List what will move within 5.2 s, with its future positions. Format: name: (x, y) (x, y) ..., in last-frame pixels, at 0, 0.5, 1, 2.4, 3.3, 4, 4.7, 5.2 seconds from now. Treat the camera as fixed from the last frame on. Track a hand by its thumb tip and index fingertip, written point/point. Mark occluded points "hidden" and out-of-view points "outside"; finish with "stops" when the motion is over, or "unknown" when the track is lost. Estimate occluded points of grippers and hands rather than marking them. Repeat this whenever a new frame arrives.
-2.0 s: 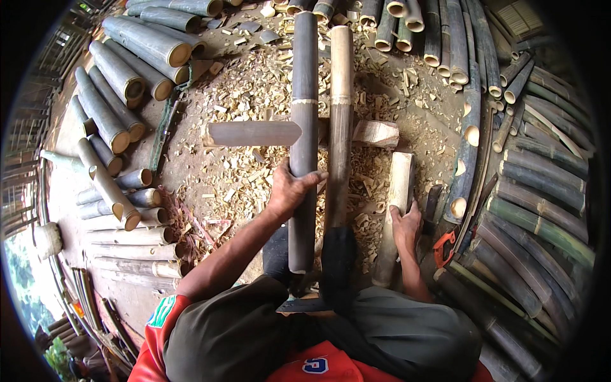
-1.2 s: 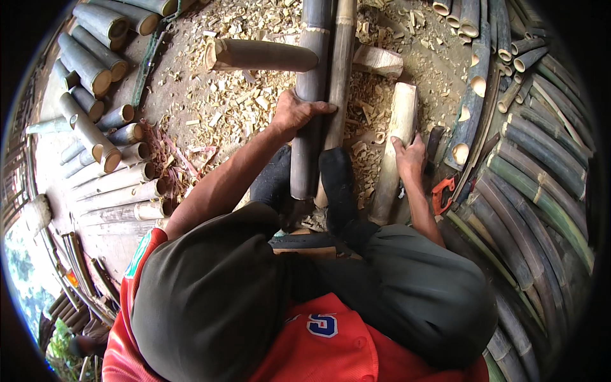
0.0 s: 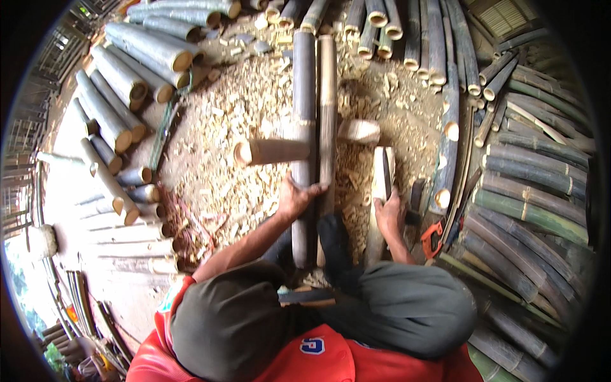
long knife: (388, 180) (392, 180) (397, 183) (391, 175) (388, 176) (363, 158) (354, 156) (350, 158)
left hand: (323, 187)/(288, 173) (322, 189)/(291, 173) (316, 198)/(299, 175) (310, 186)/(305, 173) (310, 185)/(287, 167) (319, 190)/(298, 177) (318, 188)/(301, 178) (313, 189)/(298, 178)
right hand: (376, 198)/(390, 189) (378, 196)/(395, 188) (382, 199)/(397, 191) (377, 192)/(390, 187) (378, 191)/(391, 186) (374, 166)/(371, 166) (370, 162)/(377, 157) (370, 159)/(368, 156)

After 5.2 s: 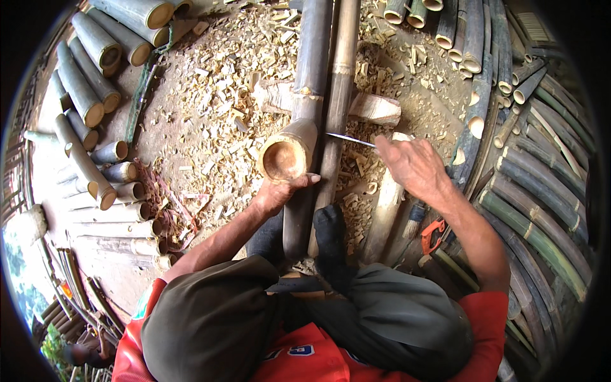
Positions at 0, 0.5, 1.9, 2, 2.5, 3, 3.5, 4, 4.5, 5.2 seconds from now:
dark bamboo pole with side peg: (305, 124) (195, 96) (186, 128) (185, 131) (221, 125) (223, 126) (224, 125) (225, 124) (133, 137) (142, 131)
long knife: (365, 143) (371, 146) (377, 147) (419, 168) (381, 152) (373, 153) (360, 131) (356, 159) (428, 141) (230, 112)
left hand: (316, 179)/(298, 156) (218, 130)/(210, 123) (201, 160)/(194, 150) (203, 159)/(195, 148) (234, 157)/(224, 140) (238, 157)/(224, 138) (237, 156)/(223, 142) (238, 157)/(220, 145) (149, 155)/(129, 138) (231, 143)/(234, 146)
right hand: (388, 149)/(388, 145) (393, 149)/(391, 149) (408, 158)/(407, 156) (429, 166)/(428, 166) (391, 169)/(396, 173) (383, 168)/(390, 174) (381, 145)/(390, 147) (392, 164)/(388, 162) (420, 161)/(418, 165) (319, 170)/(341, 161)

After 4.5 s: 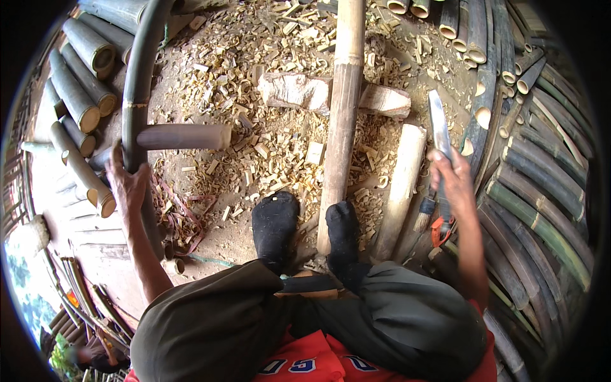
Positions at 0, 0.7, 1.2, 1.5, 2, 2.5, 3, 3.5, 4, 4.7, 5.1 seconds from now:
long knife: (441, 134) (237, 107) (310, 91) (324, 101) (321, 104) (315, 101) (312, 106) (312, 106) (306, 160) (305, 155) (308, 152)
thick frayed bamboo club: (402, 191) (402, 191) (400, 194) (409, 197) (472, 131) (485, 77) (473, 71) (425, 94) (451, 137) (415, 143) (387, 177)
left hand: (152, 155)/(130, 139) (239, 139)/(242, 143) (287, 102)/(274, 98) (302, 101)/(279, 103) (296, 105)/(281, 101) (291, 107)/(276, 105) (294, 113)/(272, 114) (290, 114)/(271, 114) (275, 168)/(269, 153) (276, 165)/(268, 151) (265, 148)/(264, 149)
right hand: (434, 154)/(432, 158) (330, 165)/(352, 155) (380, 208)/(412, 199) (393, 215)/(405, 202) (450, 182)/(467, 138) (455, 111)/(470, 50) (450, 115)/(464, 49) (421, 145)/(431, 93) (440, 163)/(442, 141) (411, 184)/(422, 141) (415, 177)/(409, 155)

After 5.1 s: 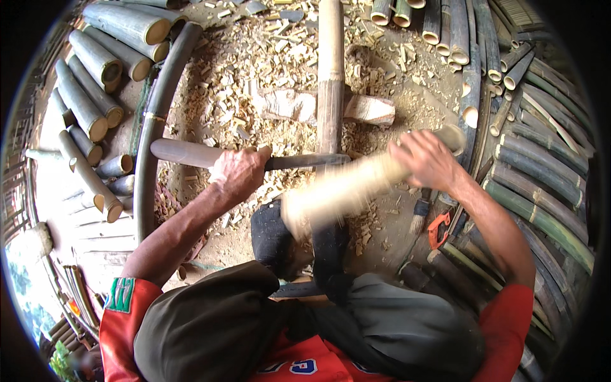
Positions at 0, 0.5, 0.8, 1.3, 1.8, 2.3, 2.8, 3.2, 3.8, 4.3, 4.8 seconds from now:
thick frayed bamboo club: (370, 178) (356, 252) (352, 239) (361, 229) (357, 229) (354, 235) (352, 234) (374, 166) (379, 159) (366, 232) (379, 158)
left hand: (258, 159)/(257, 160) (262, 162)/(256, 158) (258, 166)/(252, 161) (263, 166)/(255, 162) (262, 160)/(256, 159) (259, 162)/(254, 162) (260, 159)/(253, 161) (255, 161)/(252, 160) (256, 154)/(253, 153) (250, 153)/(249, 151) (258, 152)/(258, 143)
right hand: (400, 178)/(390, 155) (383, 227)/(375, 216) (394, 222)/(381, 205) (396, 237)/(379, 201) (395, 233)/(375, 203) (393, 238)/(369, 205) (392, 235)/(367, 202) (392, 174)/(383, 148) (398, 170)/(390, 148) (380, 192)/(374, 175) (405, 160)/(396, 134)

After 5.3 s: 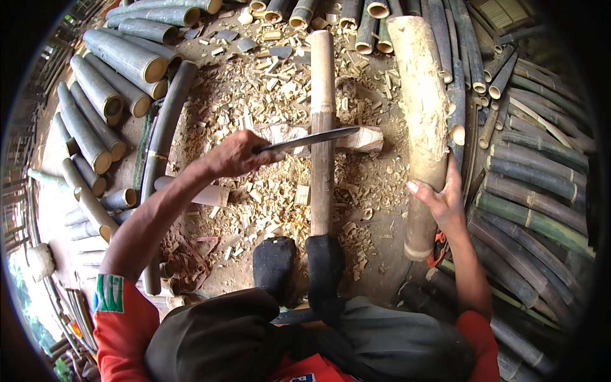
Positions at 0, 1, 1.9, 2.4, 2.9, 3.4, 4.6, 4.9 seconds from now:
long knife: (298, 142) (300, 151) (307, 152) (300, 153) (300, 160) (302, 153) (295, 190) (284, 187)
thick frayed bamboo club: (428, 136) (356, 163) (440, 92) (340, 138) (410, 122) (403, 157) (366, 191) (355, 190)
left hand: (280, 159)/(269, 161) (283, 157)/(266, 155) (286, 163)/(267, 162) (288, 166)/(274, 166) (277, 171)/(264, 171) (274, 160)/(260, 156) (262, 190)/(259, 193) (255, 190)/(253, 191)
right hand: (412, 185)/(428, 142) (368, 183)/(376, 149) (384, 146)/(404, 101) (362, 167)/(372, 131) (403, 159)/(406, 119) (402, 183)/(397, 162) (387, 193)/(378, 171) (382, 198)/(371, 179)

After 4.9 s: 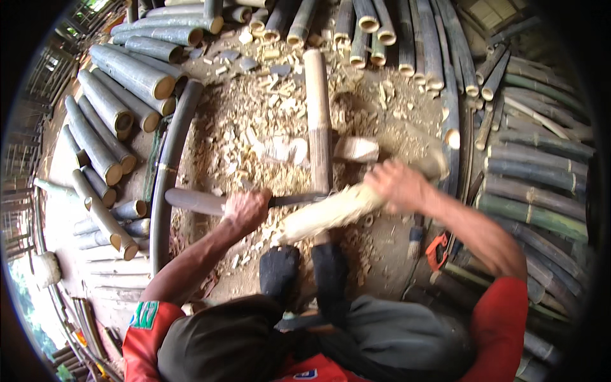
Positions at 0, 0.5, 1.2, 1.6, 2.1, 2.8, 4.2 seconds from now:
long knife: (294, 199) (307, 199) (302, 193) (299, 191) (300, 147) (306, 165) (309, 167)
thick frayed bamboo club: (361, 199) (362, 217) (366, 194) (369, 192) (414, 145) (399, 158) (436, 95)
left hand: (267, 201)/(265, 203) (271, 198)/(269, 199) (270, 196)/(267, 197) (274, 197)/(270, 191) (291, 160)/(279, 162) (292, 171)/(270, 171) (293, 174)/(272, 179)
right hand: (387, 206)/(375, 188) (381, 209)/(372, 198) (387, 198)/(377, 180) (394, 195)/(384, 169) (406, 179)/(411, 149) (391, 202)/(403, 160) (396, 150)/(410, 108)

